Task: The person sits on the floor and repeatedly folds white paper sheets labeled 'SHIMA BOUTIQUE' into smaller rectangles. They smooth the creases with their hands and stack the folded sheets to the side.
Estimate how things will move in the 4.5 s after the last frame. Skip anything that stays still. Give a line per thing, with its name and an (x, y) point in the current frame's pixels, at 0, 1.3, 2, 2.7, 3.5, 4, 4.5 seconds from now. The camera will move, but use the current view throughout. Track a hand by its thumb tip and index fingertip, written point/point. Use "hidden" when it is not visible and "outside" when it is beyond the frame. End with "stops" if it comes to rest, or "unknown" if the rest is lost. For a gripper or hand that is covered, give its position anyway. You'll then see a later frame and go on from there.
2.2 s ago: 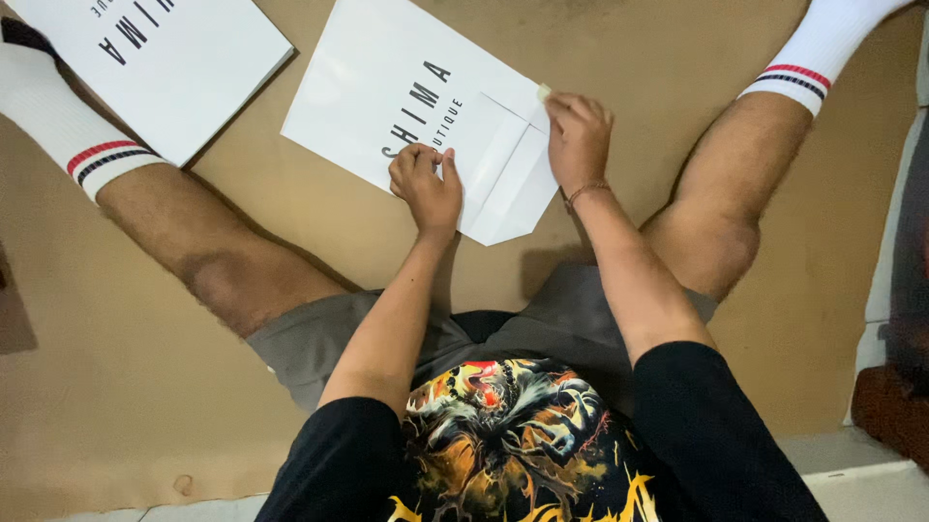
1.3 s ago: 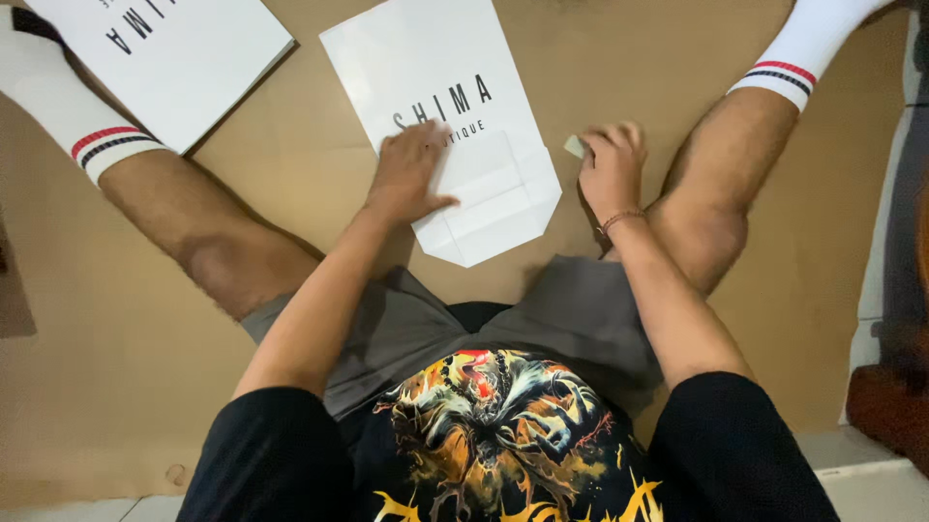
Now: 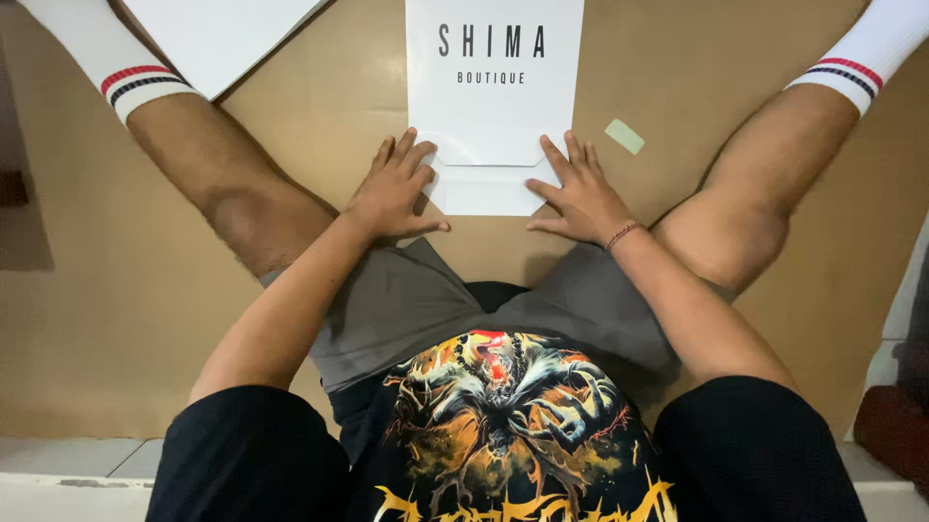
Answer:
white SHIMA BOUTIQUE paper bag: (493, 99) (490, 78) (498, 50) outside hidden hidden hidden
white SHIMA BOUTIQUE paper bag: (215, 26) (215, 26) (215, 26) (215, 26) (327, 17) (435, 146) (421, 161)
left hand: (447, 232)/(427, 182) (448, 166)/(436, 159) (414, 137)/(409, 110) outside (276, 149)/(280, 140) (475, 156)/(473, 128) (524, 152)/(534, 120)
right hand: (524, 227)/(527, 179) (521, 152)/(538, 150) (568, 158)/(567, 142) outside (576, 116)/(578, 99) (543, 129)/(571, 109) (550, 145)/(549, 131)

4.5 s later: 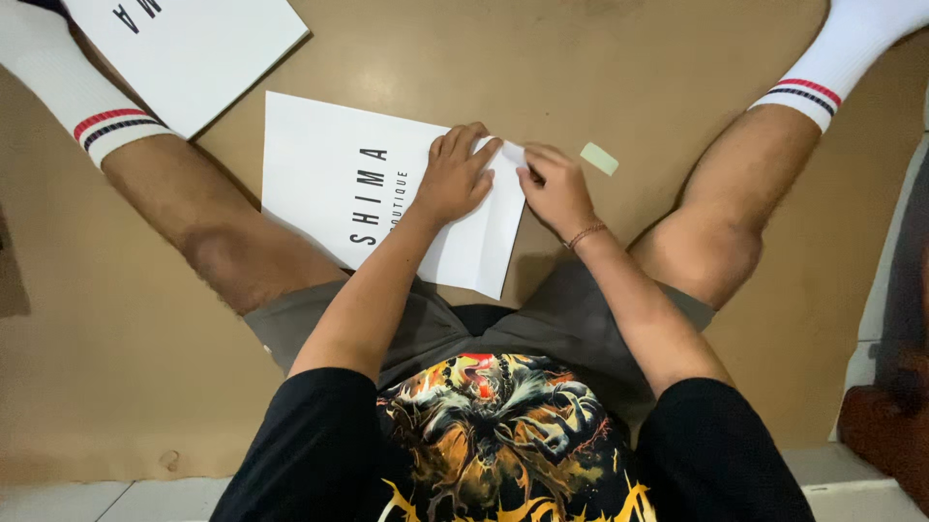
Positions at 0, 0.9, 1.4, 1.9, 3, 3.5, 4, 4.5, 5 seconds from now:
white SHIMA BOUTIQUE paper bag: (392, 191) (390, 191) (394, 193) (383, 185) (454, 152) (436, 162) (408, 116) (391, 117) (393, 114)
small pale green creasing tool: (598, 158) (532, 149) (497, 144) hidden (541, 171) (541, 171) (541, 171) (541, 171) (535, 166)
left hand: (491, 174)/(498, 143) (491, 171)/(497, 148) (502, 173)/(485, 115) (502, 160)/(495, 153) (433, 268)/(419, 250) (444, 255)/(443, 248) (484, 200)/(448, 178) (460, 175)/(452, 141) (467, 172)/(451, 136)
right hand: (515, 167)/(512, 154) (551, 169)/(539, 160) (507, 143)/(498, 149) (490, 186)/(512, 158) (512, 246)/(519, 220) (483, 246)/(469, 230) (490, 178)/(498, 178) (484, 186)/(483, 176) (545, 175)/(535, 148)

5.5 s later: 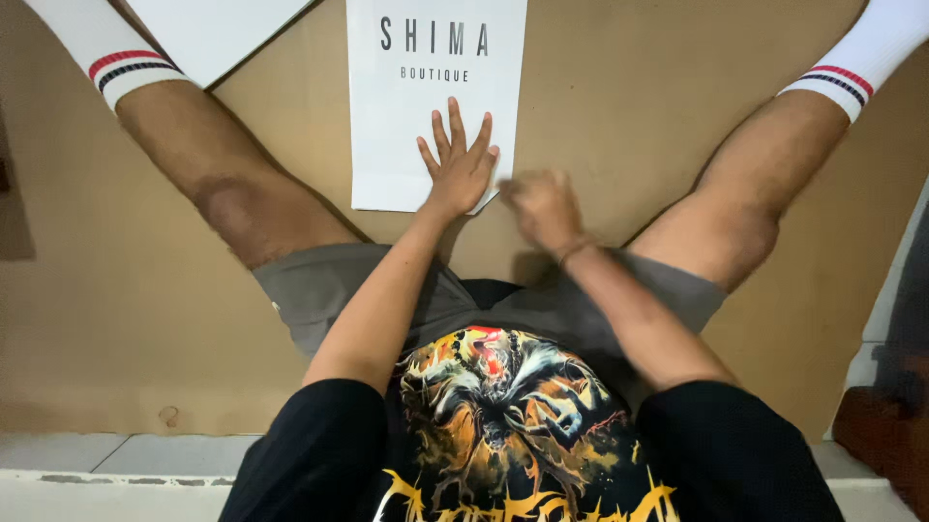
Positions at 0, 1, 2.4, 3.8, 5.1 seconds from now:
white SHIMA BOUTIQUE paper bag: (436, 90) (459, 73) (465, 62) (513, 55) (488, 53)
small pale green creasing tool: (507, 186) (544, 191) (537, 183) (626, 149) (626, 149)
left hand: (498, 149)/(489, 116) (527, 181)/(530, 114) (542, 153)/(516, 76) (545, 211)/(548, 117) (404, 170)/(439, 139)
right hand: (517, 199)/(503, 194) (567, 165)/(592, 112) (532, 184)/(536, 185) (559, 212)/(608, 109) (609, 161)/(552, 142)

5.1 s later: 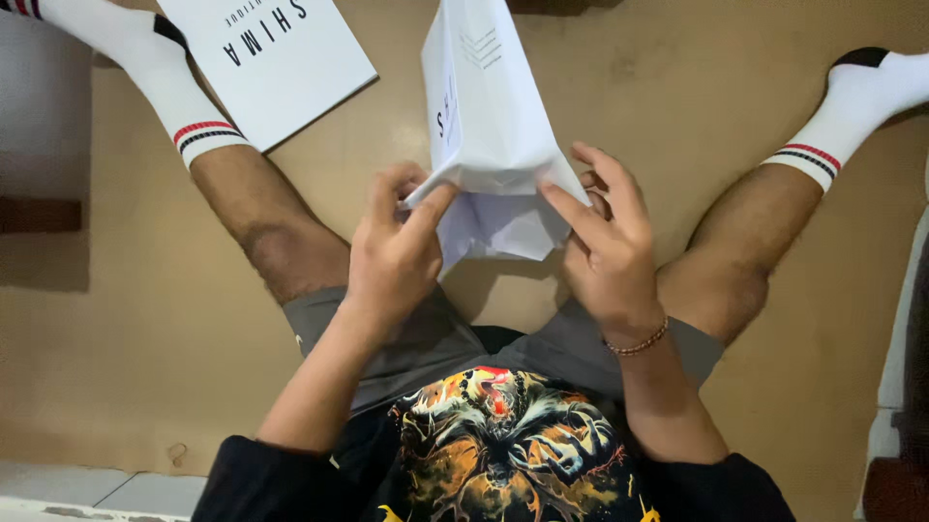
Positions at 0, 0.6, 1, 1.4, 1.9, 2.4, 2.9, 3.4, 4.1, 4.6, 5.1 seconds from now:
white SHIMA BOUTIQUE paper bag: (491, 123) (466, 144) (479, 145) (472, 138) (455, 155) (456, 156) (464, 146) (463, 150) (497, 145) (497, 158) (469, 145)
small pale green creasing tool: (618, 210) (618, 210) (618, 210) (618, 210) (618, 210) (618, 210) (539, 179) (523, 214) (579, 211) (616, 210) (616, 210)
left hand: (421, 212)/(451, 186) (469, 237)/(469, 198) (494, 222)/(496, 218) (487, 220)/(432, 218) (505, 215)/(503, 186) (512, 219)/(505, 187) (530, 225)/(513, 176) (511, 208)/(511, 178) (435, 229)/(444, 191) (476, 199)/(458, 167) (483, 180)/(466, 166)
right hand: (588, 205)/(540, 188) (526, 223)/(497, 200) (508, 220)/(495, 212) (537, 217)/(542, 218) (522, 234)/(526, 218) (572, 222)/(570, 215) (533, 189)/(524, 188) (532, 226)/(524, 225) (560, 222)/(544, 189) (524, 205)/(535, 184) (563, 195)/(552, 162)

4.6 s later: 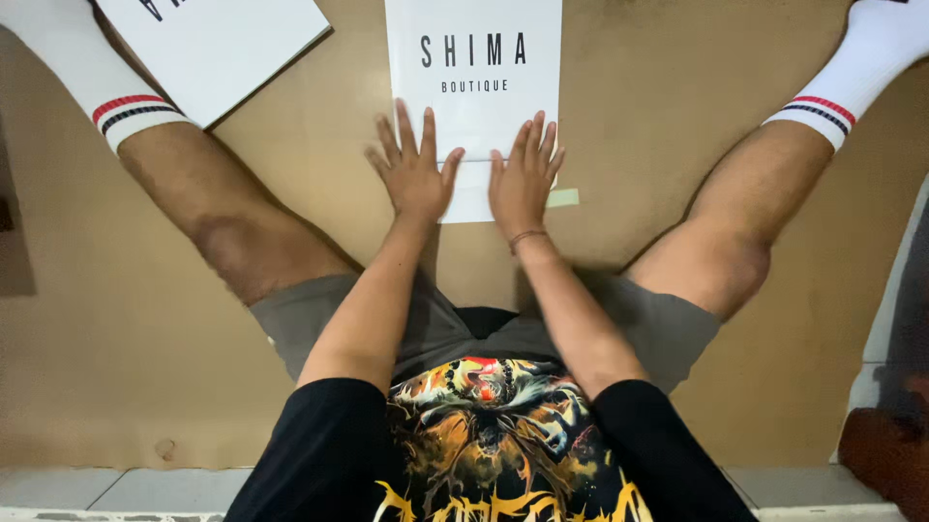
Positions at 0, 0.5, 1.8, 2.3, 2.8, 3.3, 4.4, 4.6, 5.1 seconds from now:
white SHIMA BOUTIQUE paper bag: (475, 99) (442, 85) (454, 99) (477, 112) (477, 106) (477, 89) hidden hidden hidden
white SHIMA BOUTIQUE paper bag: (211, 39) (211, 39) (211, 39) (211, 39) (211, 39) (211, 39) (211, 39) outside outside
left hand: (454, 147)/(432, 111) (461, 125)/(441, 109) (502, 176)/(462, 120) (417, 174)/(419, 164) (431, 234)/(414, 182) (451, 170)/(434, 135) outside (296, 3)/outside (265, 95)/(258, 92)
right hand: (507, 152)/(518, 128) (548, 139)/(536, 102) (515, 211)/(506, 209) (539, 172)/(534, 147) (510, 219)/(532, 186) (462, 174)/(458, 139) outside (570, 111)/(584, 77) (521, 164)/(517, 147)

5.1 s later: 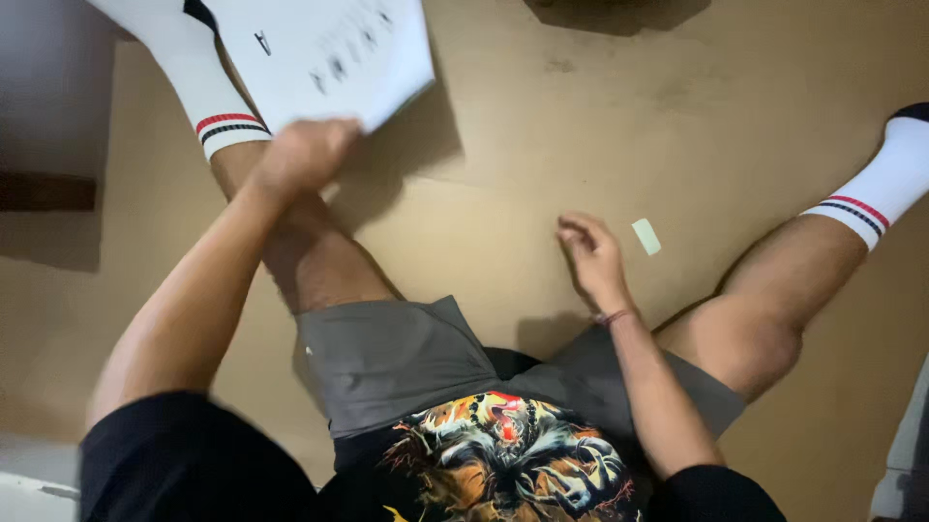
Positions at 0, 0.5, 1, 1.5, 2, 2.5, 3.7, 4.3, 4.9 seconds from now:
white SHIMA BOUTIQUE paper bag: (345, 51) (492, 214) (457, 217) (460, 215) (463, 218) (455, 219) (607, 215) (631, 224) (596, 260)
left hand: (343, 137)/(337, 134) (462, 218)/(463, 201) (544, 233)/(560, 213) (552, 231)/(564, 214) (557, 233)/(557, 181) (550, 235)/(549, 177) (588, 344)/(590, 263) (554, 311)/(587, 265) (510, 309)/(523, 277)
right hand: (567, 230)/(565, 214) (600, 210)/(614, 197) (571, 235)/(575, 225) (578, 253)/(569, 233) (593, 202)/(579, 203) (571, 200)/(552, 194) (586, 315)/(628, 236) (592, 315)/(647, 272) (607, 314)/(608, 289)

